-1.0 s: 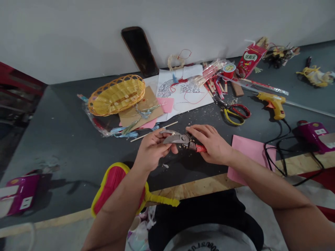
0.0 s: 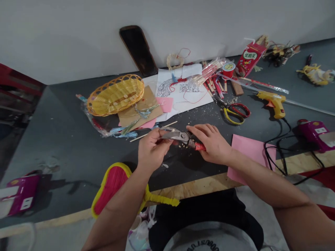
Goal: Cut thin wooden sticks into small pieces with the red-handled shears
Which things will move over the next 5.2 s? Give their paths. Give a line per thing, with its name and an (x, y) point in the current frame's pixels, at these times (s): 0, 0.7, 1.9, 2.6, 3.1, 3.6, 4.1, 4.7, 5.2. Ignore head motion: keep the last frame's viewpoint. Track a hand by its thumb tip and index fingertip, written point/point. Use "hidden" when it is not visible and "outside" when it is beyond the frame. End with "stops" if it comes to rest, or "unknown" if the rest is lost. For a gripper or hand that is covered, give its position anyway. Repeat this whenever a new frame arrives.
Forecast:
right hand: (200, 147)/(186, 128) (201, 147)/(190, 137) (200, 149)/(187, 129) (200, 146)/(191, 140) (199, 146)/(189, 140) (200, 148)/(187, 132) (201, 146)/(188, 132) (200, 148)/(189, 142) (200, 148)/(189, 138)

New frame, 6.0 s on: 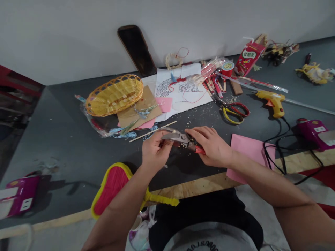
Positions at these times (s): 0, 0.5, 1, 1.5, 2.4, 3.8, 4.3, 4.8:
red-handled pruning shears: (189, 143) (188, 143) (190, 144) (190, 141) (239, 93) (247, 91) (224, 101) (215, 108)
thin wooden stick: (161, 142) (159, 142) (160, 142) (162, 141) (175, 139) (203, 124) (163, 146) (160, 146)
left hand: (174, 136)/(174, 139) (172, 139)/(174, 140) (174, 143)/(176, 141) (178, 137)/(177, 139) (184, 138)/(182, 137) (207, 126)/(204, 127) (183, 140)/(186, 138) (180, 140)/(182, 137)
right hand: (200, 149)/(185, 132) (200, 147)/(188, 142) (199, 148)/(189, 143) (199, 143)/(193, 143) (226, 104)/(227, 102) (232, 93)/(232, 95) (213, 115)/(213, 113) (208, 121)/(206, 119)

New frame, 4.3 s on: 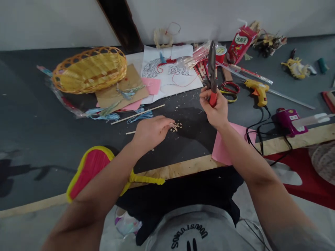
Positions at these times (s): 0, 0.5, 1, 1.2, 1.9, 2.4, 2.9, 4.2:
red-handled pruning shears: (213, 84) (204, 91) (186, 110) (180, 118) (176, 124) (176, 124) (178, 125) (180, 126)
thin wooden stick: (149, 130) (146, 129) (146, 116) (141, 112) (145, 119) (145, 119) (146, 122) (147, 125)
left hand: (170, 124)/(173, 123) (167, 124)/(170, 122) (152, 112)/(154, 106) (147, 109)/(151, 110) (151, 114)/(155, 114) (152, 114)/(157, 116) (153, 117)/(157, 119) (158, 119)/(157, 122)
right hand: (201, 98)/(202, 96) (196, 104)/(194, 102) (189, 119)/(182, 114) (188, 125)/(180, 122) (185, 129)/(177, 128) (186, 129)/(175, 112) (189, 129)/(175, 116) (190, 130)/(175, 114)

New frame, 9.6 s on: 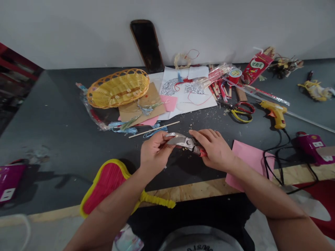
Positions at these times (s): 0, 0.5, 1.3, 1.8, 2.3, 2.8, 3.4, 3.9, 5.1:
red-handled pruning shears: (194, 146) (194, 148) (194, 145) (195, 149) (194, 148) (202, 135) (210, 120) (214, 120) (215, 121)
thin wooden stick: (166, 146) (166, 147) (167, 145) (166, 148) (166, 147) (167, 138) (162, 149) (174, 126) (170, 138)
left hand: (178, 140)/(175, 143) (180, 142)/(174, 146) (179, 140)/(176, 143) (181, 144)/(173, 148) (178, 142)/(176, 147) (176, 136)/(175, 140) (180, 136)/(179, 134) (187, 125)/(189, 123) (186, 136)/(187, 135)
right hand: (203, 149)/(189, 132) (203, 151)/(189, 136) (203, 149)/(189, 132) (203, 151)/(189, 134) (203, 154)/(189, 141) (205, 138)/(198, 130) (211, 126)/(213, 126) (217, 121)/(214, 115) (214, 121)/(208, 117)

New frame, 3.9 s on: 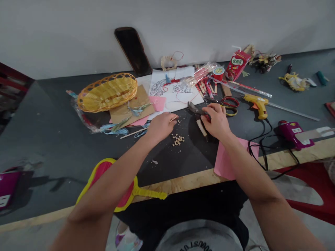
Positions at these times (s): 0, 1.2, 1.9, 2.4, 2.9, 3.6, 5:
red-handled pruning shears: (201, 116) (200, 117) (201, 116) (201, 116) (201, 118) (206, 106) (180, 137)
thin wooden stick: (163, 125) (159, 137) (157, 139) (156, 128) (155, 127) (152, 130) (147, 135)
left hand: (175, 122)/(177, 120) (174, 133)/(176, 132) (180, 137)/(179, 132) (163, 125)/(167, 121) (158, 126)/(163, 120) (156, 128)/(161, 124) (158, 130)/(159, 131)
right hand: (203, 116)/(201, 111) (200, 117)/(194, 114) (201, 115)/(195, 114) (203, 115)/(198, 112) (206, 121)/(206, 116) (205, 113)/(208, 110) (189, 143)/(179, 141)

